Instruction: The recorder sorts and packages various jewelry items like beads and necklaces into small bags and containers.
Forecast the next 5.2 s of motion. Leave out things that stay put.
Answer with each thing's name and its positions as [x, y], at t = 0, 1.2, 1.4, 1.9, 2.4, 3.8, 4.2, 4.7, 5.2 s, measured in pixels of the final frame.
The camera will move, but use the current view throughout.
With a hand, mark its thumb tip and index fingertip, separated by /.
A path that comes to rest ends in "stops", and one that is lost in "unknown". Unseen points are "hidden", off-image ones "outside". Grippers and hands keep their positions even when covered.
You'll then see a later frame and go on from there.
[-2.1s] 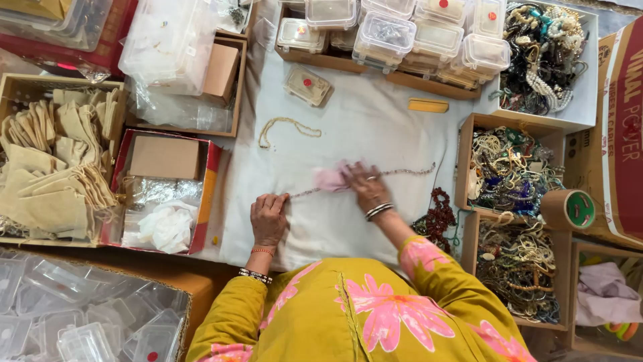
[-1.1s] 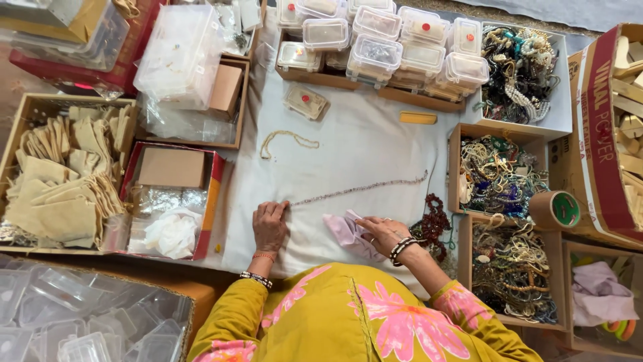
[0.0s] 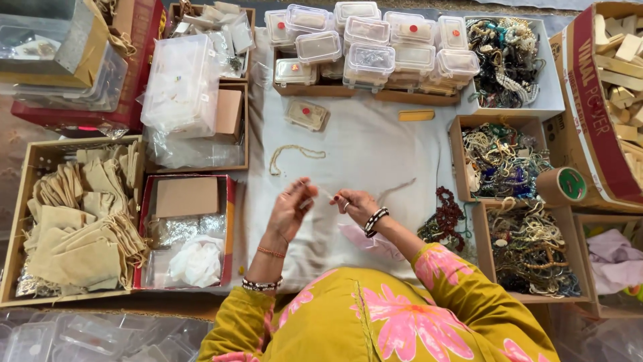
gray-purple bead strand: [362, 199] [353, 188] [354, 186] [334, 197] [341, 195] [340, 188] [329, 176] [339, 197] [343, 206]
left hand: [300, 186]/[306, 181] [330, 201]/[332, 210] [325, 194]/[333, 203] [313, 175]/[323, 174] [335, 190]/[347, 198] [323, 181]/[344, 182] [311, 174]/[324, 162] [341, 208]/[342, 193] [342, 219]/[345, 213]
right hand: [336, 198]/[334, 204] [363, 174]/[360, 182] [368, 172]/[365, 180] [340, 204]/[341, 210] [347, 184]/[350, 185] [348, 178]/[343, 189] [343, 198]/[337, 197] [345, 203]/[348, 199] [345, 212]/[343, 189]

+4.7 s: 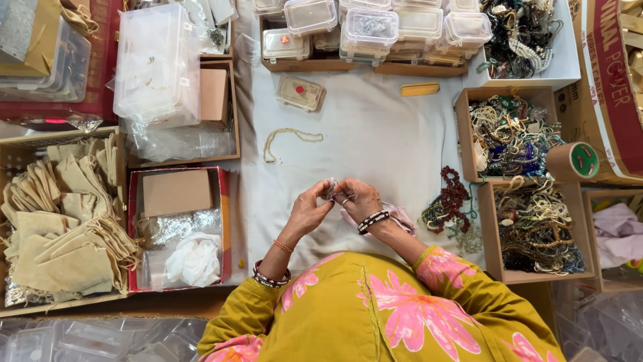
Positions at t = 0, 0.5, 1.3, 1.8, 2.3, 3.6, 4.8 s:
gray-purple bead strand: [331, 189] [334, 199] [337, 196] [334, 199] [297, 162] stops
pale yellow bead strand: [289, 136] [289, 136] [289, 136] [289, 136] [289, 136] [289, 136] [339, 187]
left hand: [332, 201]/[334, 184] [334, 211]/[337, 205] [335, 202]/[341, 197] [333, 205]/[335, 200] [297, 160]/[299, 154] [300, 154]/[299, 152] [324, 193]/[329, 200]
right hand: [337, 195]/[339, 191] [337, 205]/[334, 181] [339, 198]/[336, 195] [339, 200]/[336, 196] [361, 202]/[361, 190] [360, 195]/[362, 180] [359, 184]/[363, 189]

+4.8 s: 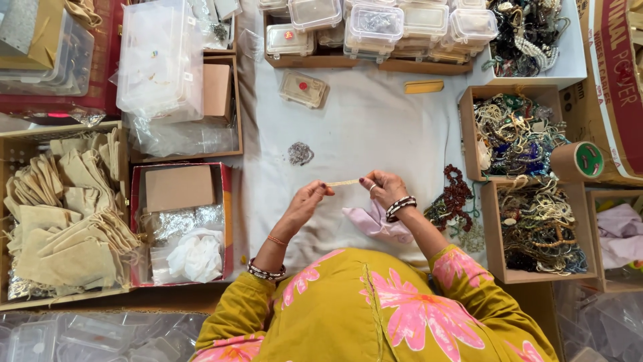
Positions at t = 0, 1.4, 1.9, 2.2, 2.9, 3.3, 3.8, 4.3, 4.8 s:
pale yellow bead strand: [343, 183] [335, 188] [344, 195] [350, 200] [349, 200] [348, 200] [382, 179] [393, 170] [405, 161]
left hand: [327, 189]/[332, 197] [332, 184]/[340, 184] [338, 198]/[343, 202] [343, 200]/[344, 208] [341, 198]/[345, 203] [350, 205]/[351, 201] [339, 203]/[337, 198] [327, 202]/[328, 200] [327, 200]/[329, 198]
right hand: [362, 180]/[365, 186] [338, 204]/[337, 202] [348, 194]/[346, 188] [348, 200]/[340, 193] [351, 198]/[346, 196] [354, 202]/[348, 190] [379, 172]/[378, 170] [398, 163]/[398, 153] [389, 187]/[411, 168]

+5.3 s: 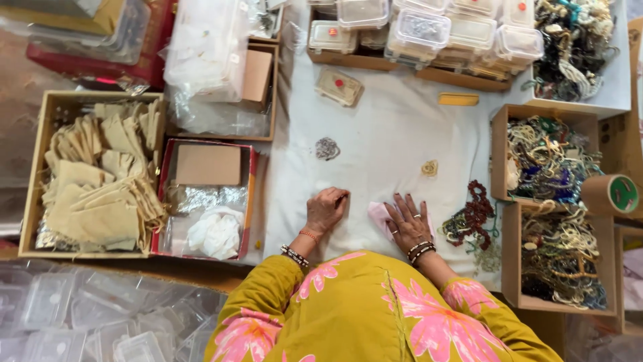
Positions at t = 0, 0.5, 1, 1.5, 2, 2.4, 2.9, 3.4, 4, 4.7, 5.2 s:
pale yellow bead strand: [429, 168] [429, 168] [429, 168] [429, 168] [429, 168] [429, 168] [429, 168] [429, 168] [429, 168] [395, 177] [369, 184]
beige drawstring pouch: hidden hidden hidden hidden hidden [75, 186] [81, 144] [360, 176] [365, 186] [357, 180] [365, 185]
left hand: [345, 196]/[346, 195] [347, 202]/[348, 202] [338, 205]/[338, 200] [247, 207]/[246, 200] [135, 189]/[115, 186] [130, 164]/[104, 166] [94, 163]/[76, 153] [339, 179]/[338, 161] [368, 198]/[363, 178] [352, 183]/[358, 175] [359, 189]/[365, 178]
right hand: [390, 223]/[386, 203] [392, 221]/[389, 201] [396, 226]/[389, 218] [378, 220]/[369, 208] [375, 223]/[367, 209] [378, 223]/[370, 210] [378, 220]/[370, 208] [383, 184]/[365, 187] [371, 191]/[364, 189] [421, 179]/[414, 166] [380, 184]/[376, 177]

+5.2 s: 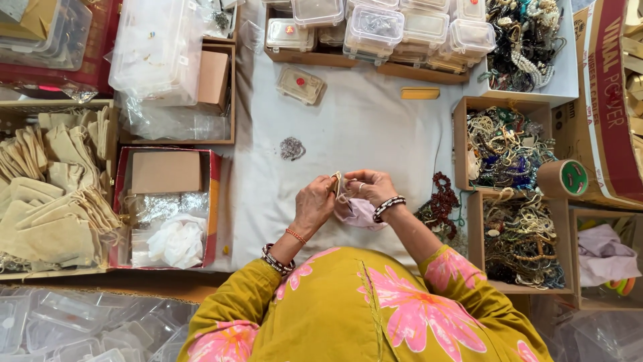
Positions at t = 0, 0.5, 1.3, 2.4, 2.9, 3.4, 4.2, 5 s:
beige drawstring pouch: [337, 186] [335, 187] [339, 184] [346, 180] [343, 186] [341, 186] [368, 156] [364, 158]
left hand: [330, 191]/[336, 179] [331, 192]/[334, 176] [332, 190]/[337, 172] [344, 188]/[351, 178] [334, 188]/[350, 176] [334, 188]/[339, 181] [300, 186]/[303, 184] [296, 186]/[300, 182]
right hand: [351, 184]/[348, 177] [348, 192]/[339, 174] [348, 189]/[351, 170] [351, 186]/[355, 163] [358, 191]/[353, 169] [354, 184]/[347, 181] [377, 163]/[391, 143] [372, 163]/[385, 141]

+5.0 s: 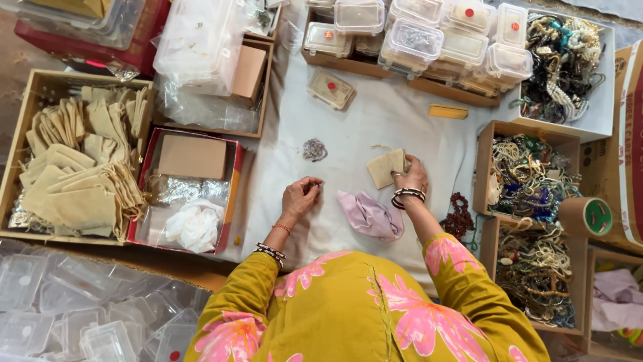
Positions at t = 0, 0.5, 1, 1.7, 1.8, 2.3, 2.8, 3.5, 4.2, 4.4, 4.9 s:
beige drawstring pouch: [387, 168] [404, 178] [404, 178] [404, 178] [404, 178] [404, 178] [404, 178] [404, 178] [404, 178] [404, 178] [394, 174]
clear plastic hinged box: [108, 343] [108, 343] [108, 343] [108, 343] [108, 343] [99, 328] [52, 330] [343, 218] [355, 193] [332, 179] [313, 178]
left hand: [317, 186]/[321, 183] [317, 186]/[321, 183] [314, 190]/[316, 184] [151, 279]/[129, 278] [174, 300]/[139, 296] [134, 323]/[104, 309] [70, 339]/[29, 335] [364, 279]/[386, 265] [343, 214]/[353, 190] [323, 198]/[329, 175] [303, 193]/[304, 171]
right hand: [394, 174]/[409, 154] [428, 186]/[445, 171] [382, 202]/[386, 180] [380, 200]/[384, 180] [379, 201]/[383, 180] [381, 201]/[384, 180] [382, 202]/[385, 181] [356, 212]/[339, 205] [370, 177]/[356, 176] [404, 164]/[420, 148] [400, 173]/[409, 167]

